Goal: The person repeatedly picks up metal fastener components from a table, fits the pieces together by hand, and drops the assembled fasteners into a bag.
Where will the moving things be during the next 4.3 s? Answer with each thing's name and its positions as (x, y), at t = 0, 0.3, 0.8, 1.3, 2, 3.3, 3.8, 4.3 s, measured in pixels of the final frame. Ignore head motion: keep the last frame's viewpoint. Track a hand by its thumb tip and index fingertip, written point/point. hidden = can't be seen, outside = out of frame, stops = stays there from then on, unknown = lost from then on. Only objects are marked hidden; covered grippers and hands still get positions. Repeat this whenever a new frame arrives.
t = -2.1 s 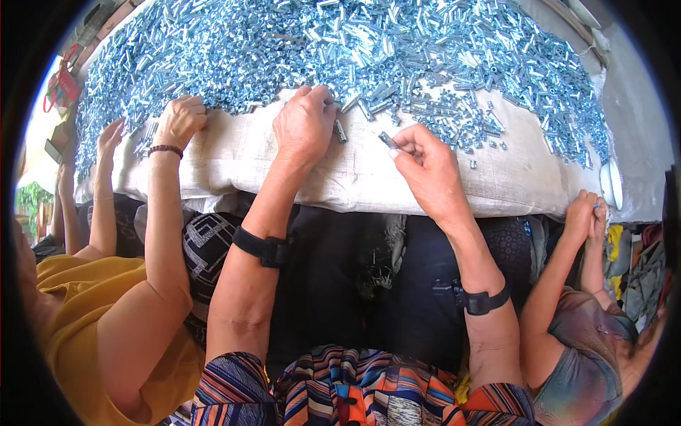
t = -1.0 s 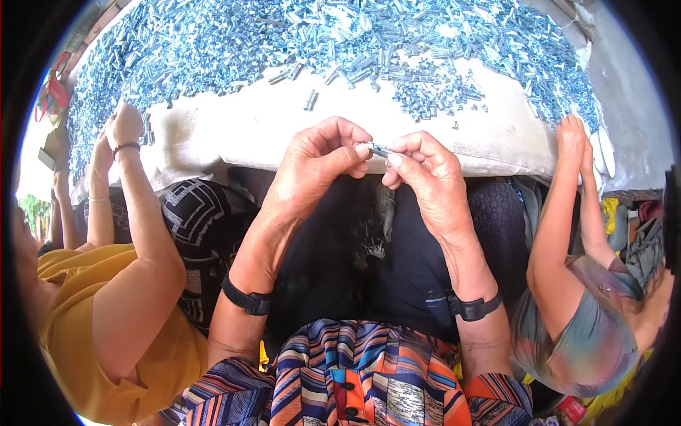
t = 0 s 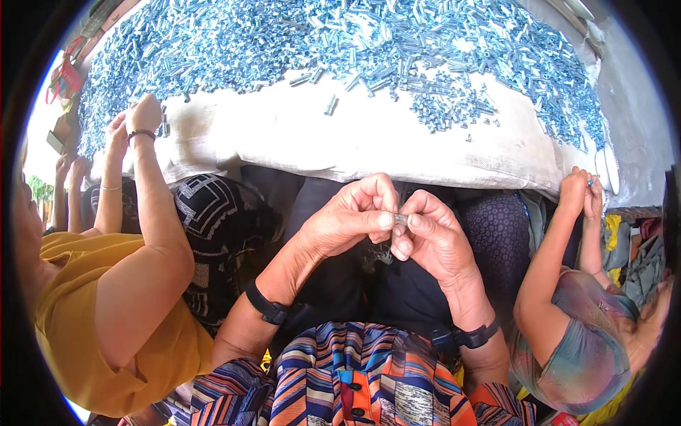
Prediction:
metal sleeve: (401, 219) (388, 224) hidden hidden hidden hidden hidden hidden
small metal cone nut: hidden hidden hidden (381, 101) (396, 148) hidden hidden hidden
left hand: (390, 218)/(387, 211) (391, 191)/(388, 185) (388, 103)/(388, 94) (382, 102)/(382, 102) (390, 147)/(395, 144) (394, 116)/(398, 106) (392, 110)/(392, 103) (399, 145)/(403, 143)
right hand: (415, 215)/(409, 219) (406, 215)/(398, 217) (433, 85)/(432, 84) (419, 83)/(424, 80) (422, 156)/(421, 157) (429, 115)/(431, 115) (419, 88)/(407, 72) (442, 141)/(442, 145)

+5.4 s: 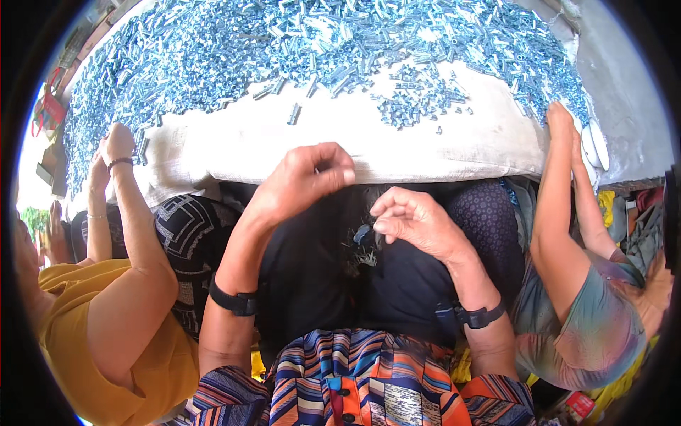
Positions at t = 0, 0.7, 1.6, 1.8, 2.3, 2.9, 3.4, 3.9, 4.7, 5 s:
metal sleeve: hidden hidden (380, 73) (365, 124) (387, 159) (372, 171) (365, 210) hidden hidden hidden
small metal cone nut: hidden hidden (344, 114) (354, 131) (362, 160) (361, 170) hidden hidden hidden hidden
left hand: (347, 177)/(347, 173) (359, 93)/(357, 85) (344, 114)/(345, 117) (346, 128)/(348, 133) (353, 158)/(356, 154) (353, 170)/(356, 167) (361, 214)/(354, 207) (353, 109)/(360, 102) (356, 112)/(356, 105) (344, 121)/(344, 114)
right hand: (377, 225)/(377, 218) (408, 77)/(406, 77) (382, 75)/(387, 65) (381, 121)/(381, 121) (399, 150)/(399, 154) (391, 165)/(390, 169) (379, 198)/(376, 205) (398, 175)/(396, 175) (400, 54)/(399, 50) (399, 72)/(401, 69)

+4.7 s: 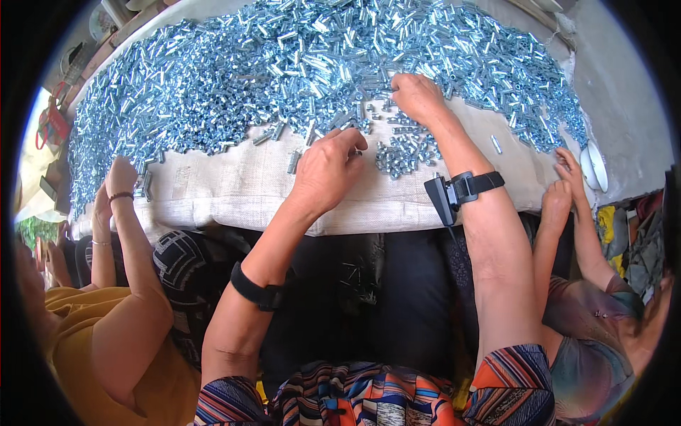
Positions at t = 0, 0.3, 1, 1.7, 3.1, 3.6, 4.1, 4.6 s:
metal sleeve: hidden (389, 105) (369, 206) (377, 225) hidden hidden hidden hidden
small metal cone nut: hidden (348, 165) (361, 207) (364, 224) hidden hidden hidden hidden
metal sleeve: hidden hidden hidden hidden hidden (391, 114) (382, 197) (368, 220)
small metal cone nut: hidden hidden hidden hidden hidden hidden (359, 205) (354, 221)
left hand: (355, 158)/(355, 151) (343, 169)/(343, 161) (353, 207)/(362, 203) (357, 225)/(361, 219) (365, 160)/(367, 155) (357, 152)/(353, 148) (352, 204)/(358, 197) (348, 224)/(352, 217)
right hand: (399, 92)/(398, 87) (398, 112)/(400, 107) (372, 210)/(362, 193) (396, 221)/(396, 219) (405, 149)/(406, 154) (392, 119)/(393, 117) (402, 191)/(398, 190) (387, 218)/(386, 215)

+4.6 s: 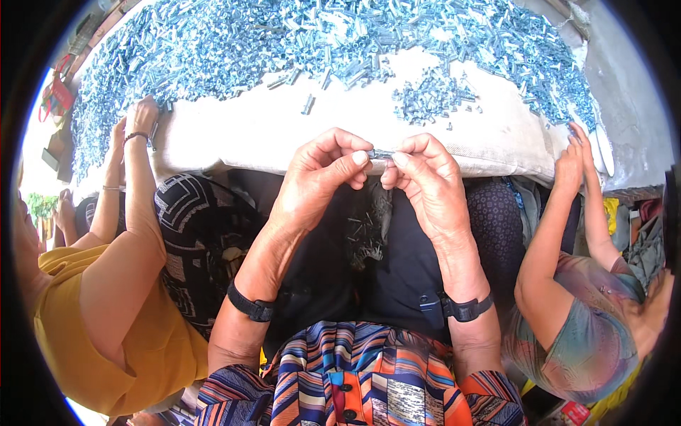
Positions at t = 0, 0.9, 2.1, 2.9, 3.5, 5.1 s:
metal sleeve: (383, 155) (378, 210) hidden hidden hidden hidden
left hand: (364, 156)/(367, 151) (376, 223)/(375, 205) (388, 113)/(385, 107) (371, 131)/(366, 126) (359, 137)/(365, 133) (381, 193)/(375, 199)
right hand: (403, 154)/(402, 151) (393, 196)/(389, 202) (450, 74)/(449, 74) (443, 74)/(442, 74) (415, 125)/(410, 123) (424, 156)/(424, 157)

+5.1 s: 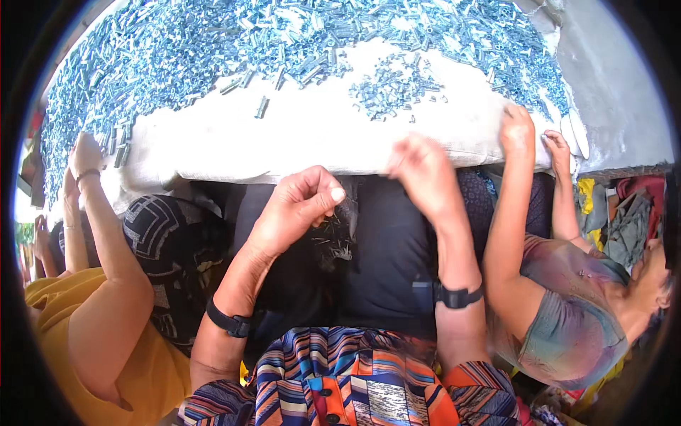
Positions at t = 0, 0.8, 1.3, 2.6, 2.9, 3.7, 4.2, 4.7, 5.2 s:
metal sleeve: hidden (434, 84) (402, 135) hidden hidden hidden hidden hidden hidden
metal sleeve: hidden hidden hidden (428, 87) (428, 89) (410, 118) (373, 149) (373, 158) (368, 181)
small metal cone nut: hidden hidden hidden hidden hidden (341, 111) (355, 147) (355, 155) hidden
left hand: (344, 197)/(339, 202) (352, 113)/(357, 104) (344, 125)/(341, 125) (316, 169)/(314, 166) (336, 100)/(338, 93) (342, 113)/(343, 112) (346, 146)/(359, 140) (343, 149)/(352, 149) (353, 180)/(347, 180)
right hand: (388, 154)/(388, 155) (444, 92)/(438, 75) (420, 130)/(419, 130) (384, 168)/(380, 167) (439, 99)/(441, 98) (417, 125)/(415, 123) (387, 157)/(387, 153) (383, 167)/(386, 161) (376, 187)/(373, 185)

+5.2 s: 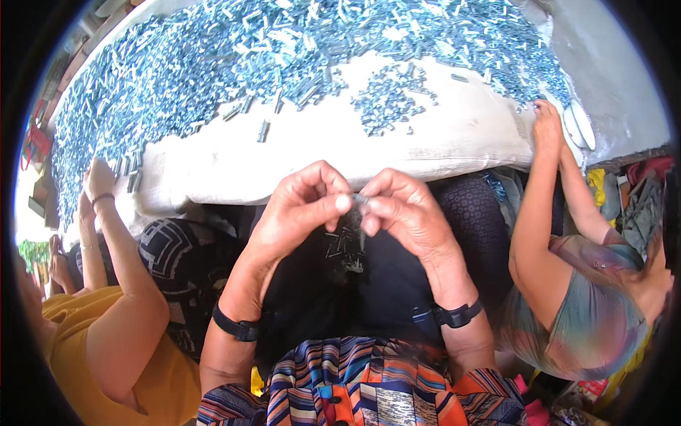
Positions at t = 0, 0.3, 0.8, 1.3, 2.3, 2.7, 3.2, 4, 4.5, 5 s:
metal sleeve: (359, 199) (368, 219) hidden hidden hidden hidden hidden hidden hidden hidden
metal sleeve: hidden hidden hidden (416, 87) (377, 149) (362, 167) (357, 181) hidden hidden hidden
small metal cone nut: hidden hidden hidden hidden (351, 148) (349, 164) hidden hidden hidden hidden
metal sleeve: hidden hidden hidden hidden hidden hidden hidden hidden (383, 59) (351, 106)
left hand: (349, 197)/(344, 197) (349, 217)/(350, 214) (354, 219)/(347, 221) (337, 127)/(335, 117) (345, 148)/(348, 146) (342, 157)/(345, 159) (336, 172)/(337, 179) (346, 117)/(351, 109) (354, 113)/(353, 107) (347, 122)/(343, 118)
right hand: (374, 202)/(371, 199) (378, 215)/(372, 216) (412, 131)/(411, 135) (421, 93)/(429, 91) (391, 153)/(393, 152) (379, 172)/(378, 166) (374, 184)/(373, 182) (376, 167)/(376, 168) (398, 63)/(396, 58) (362, 112)/(350, 96)

